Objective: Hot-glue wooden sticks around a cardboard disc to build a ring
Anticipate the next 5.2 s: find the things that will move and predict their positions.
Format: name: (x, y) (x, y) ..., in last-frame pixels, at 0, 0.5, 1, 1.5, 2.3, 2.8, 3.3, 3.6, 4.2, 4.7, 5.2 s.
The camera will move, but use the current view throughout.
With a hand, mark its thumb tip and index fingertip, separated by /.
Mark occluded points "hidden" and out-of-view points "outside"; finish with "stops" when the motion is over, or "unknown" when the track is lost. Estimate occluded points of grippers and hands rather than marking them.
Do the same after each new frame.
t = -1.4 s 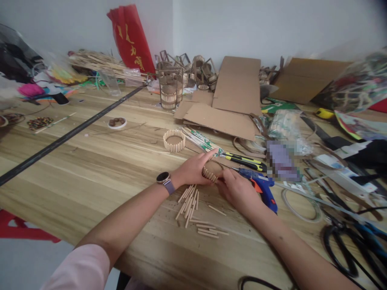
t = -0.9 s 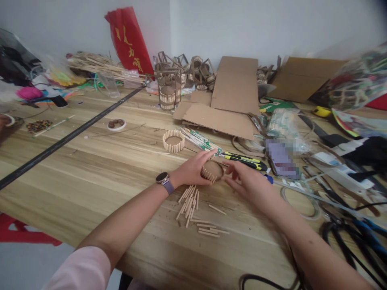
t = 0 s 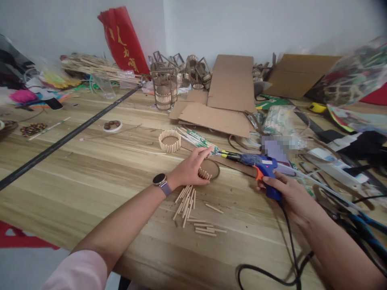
blue hot glue gun: (264, 168) (252, 180) (246, 187) (243, 188) (243, 188) (243, 188) (243, 188) (257, 177) (253, 174) stops
short wooden stick: (214, 208) (214, 208) (214, 208) (214, 208) (214, 208) (214, 208) (214, 208) (214, 208) (214, 208) (215, 192) (215, 179)
right hand: (259, 178)/(261, 179) (241, 190)/(246, 196) (237, 196)/(239, 202) (236, 196)/(234, 199) (235, 194)/(236, 200) (235, 194)/(233, 197) (234, 194)/(234, 199) (243, 182)/(248, 191) (238, 195)/(237, 199) (220, 202)/(210, 202) (216, 179)/(215, 182)

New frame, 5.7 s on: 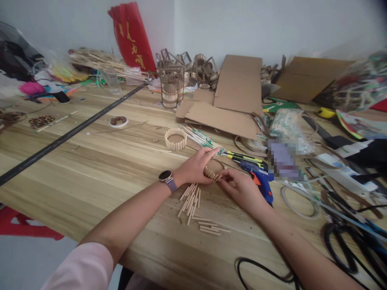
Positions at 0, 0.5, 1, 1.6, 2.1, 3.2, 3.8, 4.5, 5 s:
blue hot glue gun: (261, 176) (261, 176) (261, 176) (261, 176) (261, 176) (263, 174) (271, 173) (263, 188) (249, 192)
right hand: (220, 179)/(217, 179) (220, 179)/(216, 179) (219, 179)/(218, 181) (220, 179)/(218, 180) (219, 179)/(217, 180) (260, 183)/(264, 189) (268, 183)/(266, 184) (249, 191)/(248, 198) (238, 193)/(234, 197)

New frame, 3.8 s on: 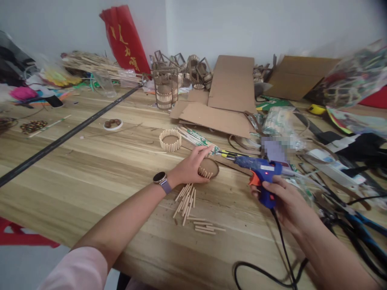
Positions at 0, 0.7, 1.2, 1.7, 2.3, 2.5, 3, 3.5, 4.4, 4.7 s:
blue hot glue gun: (262, 171) (255, 185) (242, 190) (242, 191) (241, 190) (242, 190) (244, 190) (254, 173) stops
right hand: (260, 180)/(259, 181) (243, 189)/(243, 196) (232, 191)/(230, 196) (231, 191)/(227, 192) (230, 192)/(228, 194) (230, 192)/(229, 194) (234, 190)/(237, 194) (262, 177)/(258, 183) (206, 217)/(196, 223) (211, 201)/(202, 204)

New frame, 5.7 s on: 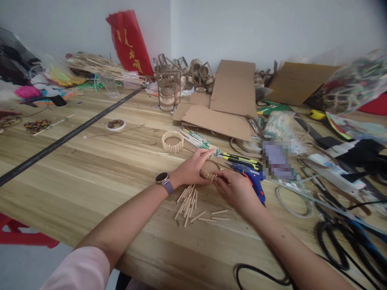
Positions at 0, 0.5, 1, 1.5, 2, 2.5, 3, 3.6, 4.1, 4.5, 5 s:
blue hot glue gun: (254, 176) (254, 176) (254, 176) (251, 172) (253, 176) (261, 172) (253, 180) (248, 186) (244, 191) stops
right hand: (217, 178)/(211, 177) (217, 177)/(212, 176) (217, 177)/(213, 178) (245, 173)/(250, 180) (247, 182)/(257, 190) (253, 180)/(255, 182) (239, 189)/(235, 188) (237, 190)/(240, 201) (234, 192)/(231, 196) (233, 192)/(230, 195) (232, 193)/(229, 194)

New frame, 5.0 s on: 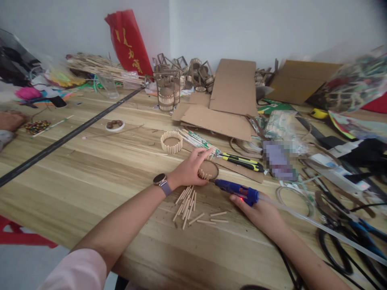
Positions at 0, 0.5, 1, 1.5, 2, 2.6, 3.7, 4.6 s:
blue hot glue gun: (241, 193) (241, 192) (243, 191) (256, 171) (254, 169) stops
short wooden stick: (218, 213) (218, 213) (218, 213) (218, 213) (218, 213) hidden (212, 178) (212, 179)
right hand: (231, 194)/(228, 195) (231, 194)/(228, 196) (234, 192)/(235, 197) (252, 194)/(248, 180) (257, 180)/(258, 176) (219, 209)/(212, 209) (214, 179)/(214, 183) (214, 178)/(213, 182)

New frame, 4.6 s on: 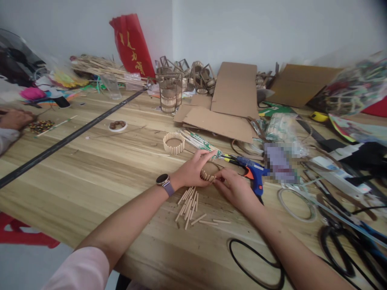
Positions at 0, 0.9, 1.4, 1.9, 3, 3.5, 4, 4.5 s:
blue hot glue gun: (255, 172) (254, 171) (259, 175) (266, 181) (244, 191) (243, 192) (249, 186) (258, 178)
right hand: (216, 179)/(215, 183) (257, 173)/(263, 184) unknown

